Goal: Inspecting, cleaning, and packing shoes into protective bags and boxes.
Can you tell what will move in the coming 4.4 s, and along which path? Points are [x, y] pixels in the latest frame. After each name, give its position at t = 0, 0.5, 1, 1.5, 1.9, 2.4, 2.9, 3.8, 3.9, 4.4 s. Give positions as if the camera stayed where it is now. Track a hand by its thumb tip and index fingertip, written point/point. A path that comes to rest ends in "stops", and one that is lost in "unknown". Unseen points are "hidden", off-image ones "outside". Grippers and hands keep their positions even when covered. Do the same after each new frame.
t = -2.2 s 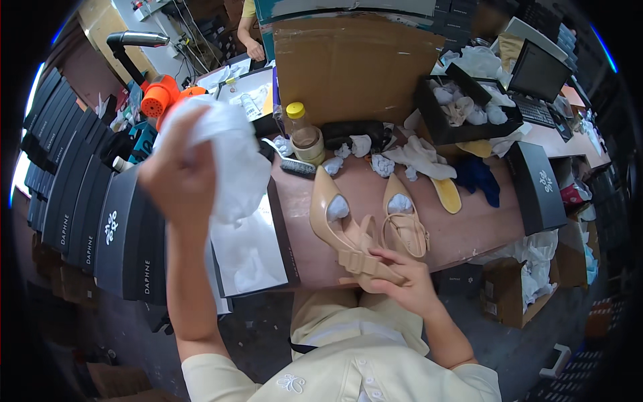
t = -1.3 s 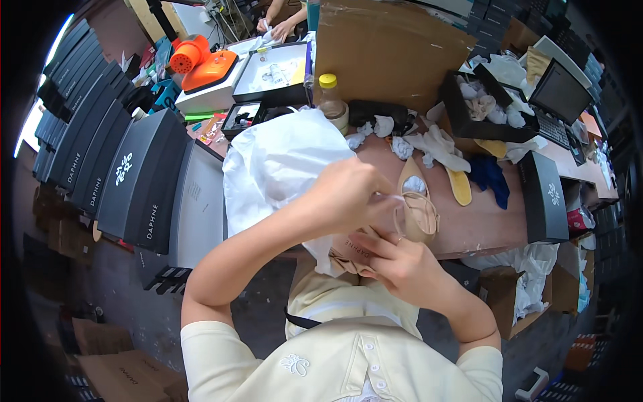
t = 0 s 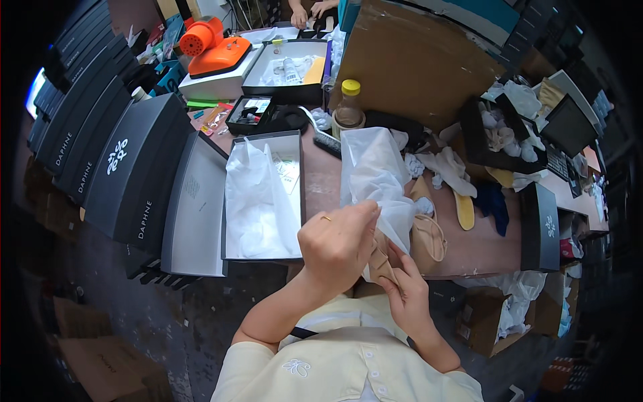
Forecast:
white shoe dust bag: [375, 179] [397, 198] [395, 204] [390, 196] [380, 202] [232, 175] [145, 186] [239, 200] [255, 212] [266, 212]
white shoe dust bag: [256, 201] [256, 201] [256, 201] [256, 201] [256, 201] [256, 202] [255, 203] [418, 137] [418, 137] [433, 135]
left hand: [382, 227]/[380, 216] [437, 272]/[448, 262] [313, 203]/[302, 191] [269, 168]/[284, 156] [389, 275]/[381, 260] [207, 226]/[231, 200] [201, 210]/[175, 197] [244, 266]/[221, 242] [252, 264]/[237, 239] [295, 212]/[295, 192]
right hand: [383, 277]/[384, 269] [395, 266]/[396, 253] [406, 241]/[403, 229] [408, 234]/[405, 221] [389, 244]/[388, 230] [284, 261]/[278, 243] [244, 159]/[241, 157] [244, 224]/[258, 200] [251, 228]/[260, 208] [385, 134]/[395, 133]

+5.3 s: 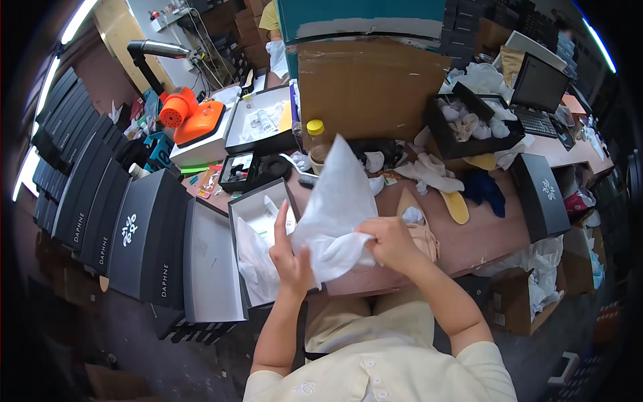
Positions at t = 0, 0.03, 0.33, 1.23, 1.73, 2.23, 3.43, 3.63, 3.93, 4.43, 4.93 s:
beige high-heeled shoe: [417, 225] [417, 225] [417, 225] [444, 291] [388, 296] [392, 273] hidden hidden hidden hidden hidden
white shoe dust bag: [337, 213] [336, 221] [345, 225] [371, 218] [366, 210] [363, 227] [374, 245] [407, 215] [414, 233] [272, 251] [268, 246]
left hand: [319, 240]/[290, 206] [333, 253]/[295, 210] [334, 261]/[331, 232] [397, 168]/[372, 175] [404, 246]/[404, 243] [356, 256]/[365, 241] [330, 180]/[334, 186] [405, 261]/[399, 220] [363, 247]/[365, 243] [276, 244]/[264, 218] [232, 281]/[210, 272]
right hand: [355, 250]/[354, 235] [358, 243]/[359, 234] [360, 231]/[370, 235] [494, 318]/[478, 304] [401, 306]/[397, 281] [386, 296]/[379, 272] [430, 274]/[418, 238] [418, 270]/[420, 227] [418, 248]/[402, 222] [233, 219]/[243, 207] [268, 259]/[258, 233]

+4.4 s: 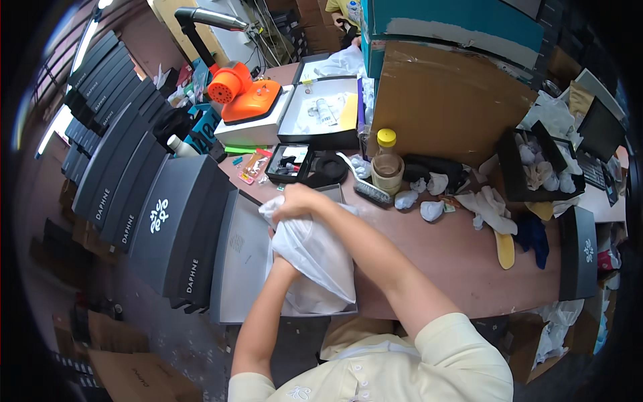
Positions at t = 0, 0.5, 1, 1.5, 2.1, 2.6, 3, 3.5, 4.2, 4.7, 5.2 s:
white shoe dust bag: [313, 256] [311, 252] [355, 260] [356, 263] hidden hidden hidden hidden hidden hidden hidden
dark gray shoebox base: [316, 251] [316, 251] [357, 263] [357, 264] [361, 274] [412, 301] [569, 273] [578, 245] [588, 250] stops
dark gray shoebox lid: [241, 256] [241, 256] [255, 255] [410, 281] [352, 265] [390, 297] [579, 276] [594, 242] [603, 248] stops
dark gray shoebox base: hidden hidden hidden hidden hidden hidden hidden hidden [198, 244] [203, 232] [359, 276]
dark gray shoebox lid: [173, 223] [173, 223] [173, 223] [173, 223] [173, 223] [173, 223] [173, 223] [173, 223] [169, 225] [180, 222] [364, 265]
left hand: [319, 248]/[311, 219] [268, 288]/[247, 276] [244, 311]/[232, 310] [358, 324]/[348, 296] [307, 257]/[318, 256] [343, 300]/[351, 285] [445, 332]/[452, 300] [390, 312]/[388, 291] [191, 281]/[181, 295] [189, 282]/[184, 289] [377, 343]/[366, 346]
right hand: [279, 219]/[291, 205] [308, 266]/[303, 237] [365, 309]/[371, 289] [454, 263]/[446, 246] [378, 243]/[392, 225] [411, 345]/[425, 328] [573, 335]/[562, 320] [606, 279]/[594, 289] [457, 284]/[471, 269] [504, 259]/[514, 248] [549, 238]/[555, 234]

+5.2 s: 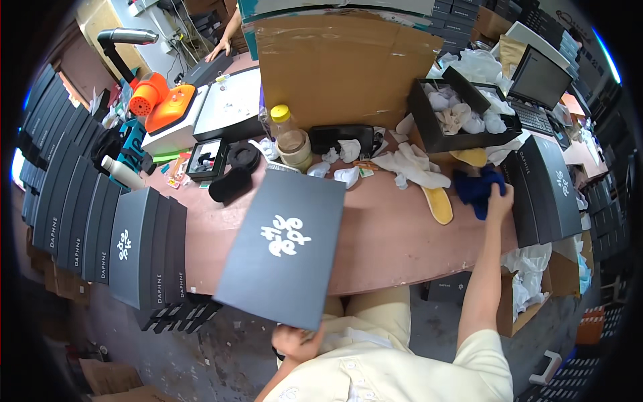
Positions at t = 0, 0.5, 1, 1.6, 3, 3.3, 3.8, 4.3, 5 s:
dark gray shoebox base: [281, 256] [313, 250] [313, 250] [317, 253] [284, 195] stops
dark gray shoebox lid: [281, 244] [314, 241] [314, 241] [316, 247] [207, 246] stops
blue cleaning cloth: [478, 189] [311, 259] [322, 284] [477, 194] stops
white fabric shoe bag: hidden hidden hidden hidden [301, 219] [322, 227] [293, 214] [320, 256] [335, 257]
white foam liner sheet: hidden hidden hidden hidden [344, 234] [322, 212] stops
left hand: [318, 323]/[306, 327] [259, 307]/[240, 289] [246, 280]/[264, 268] [256, 260]/[267, 262] [362, 309]/[377, 277] [320, 275]/[316, 266] [284, 277]/[227, 234] [233, 234]/[251, 203] [251, 231]/[270, 207]
right hand: [490, 186]/[497, 181] [309, 286]/[294, 261] [326, 307]/[317, 285] [375, 260]/[384, 246] [360, 267]/[364, 244] [324, 224]/[323, 202] [293, 229]/[313, 194] [421, 226]/[416, 218] [403, 251]/[404, 243]

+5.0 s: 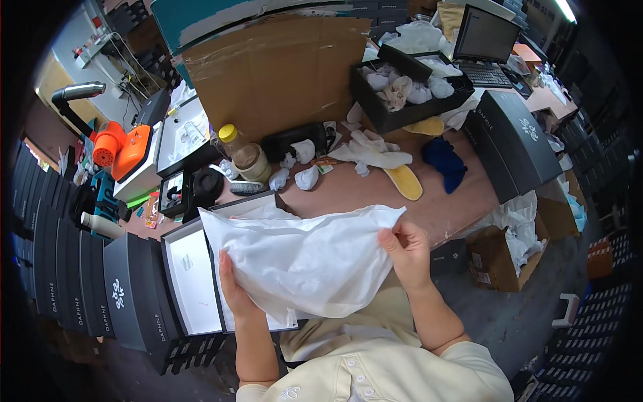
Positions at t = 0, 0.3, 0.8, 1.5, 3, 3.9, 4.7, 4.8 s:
white fabric shoe bag: [301, 259] [299, 264] [323, 278] [303, 258] [206, 322] hidden hidden hidden
white fabric shoe bag: hidden hidden hidden hidden hidden [219, 267] [273, 202] [278, 199]
white foam liner sheet: [276, 216] [276, 216] [276, 216] [276, 216] [273, 267] [175, 266] stops
left hand: [220, 252]/[234, 225] [213, 252]/[227, 230] [232, 250]/[251, 231] [225, 246]/[244, 241] [264, 350]/[243, 341] [193, 277]/[186, 263] [196, 201]/[207, 177] [193, 204]/[203, 180]
right hand: [370, 237]/[370, 230] [386, 272]/[380, 266] [375, 303]/[363, 274] [410, 238]/[395, 222] [294, 307]/[280, 297] [257, 301]/[246, 275] [354, 268]/[323, 239] [368, 250]/[361, 208]

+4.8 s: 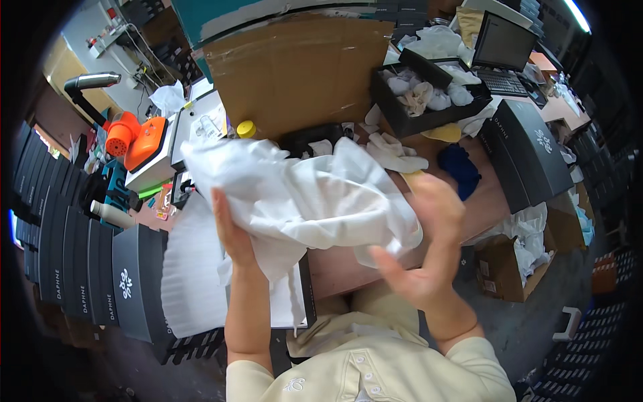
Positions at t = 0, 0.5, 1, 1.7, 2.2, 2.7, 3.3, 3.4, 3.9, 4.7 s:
white fabric shoe bag: [301, 196] [298, 234] [300, 244] [229, 247] [213, 221] stops
white pointed pump: hidden hidden hidden [344, 237] [334, 243] [333, 242] [341, 248] [354, 254] [337, 238] [331, 231]
crumpled paper stuffing: hidden hidden hidden [341, 224] [330, 227] [342, 201] [346, 167] [346, 167] [346, 167] hidden
white tissue toe wrap: hidden hidden hidden [330, 206] [322, 210] [325, 215] [368, 172] [357, 182] [336, 159] [336, 159]
off-white toe shaper insert: hidden hidden hidden hidden hidden hidden [354, 235] [367, 238] [341, 230] [314, 140]
left hand: [215, 196]/[226, 172] [197, 235]/[209, 216] [248, 270]/[246, 253] [262, 287]/[260, 278] [297, 282]/[288, 249] [344, 267]/[318, 246] [318, 289]/[335, 254] [329, 290]/[341, 250] [348, 264]/[320, 241] [324, 257]/[326, 244]
right hand: [393, 255]/[391, 213] [396, 247]/[380, 234] [328, 277]/[325, 240] [355, 286]/[364, 283] [340, 234]/[341, 228] [349, 213]/[344, 205] [362, 152]/[362, 155] [349, 137]/[348, 138] [345, 226]/[339, 220] [302, 249]/[321, 225]

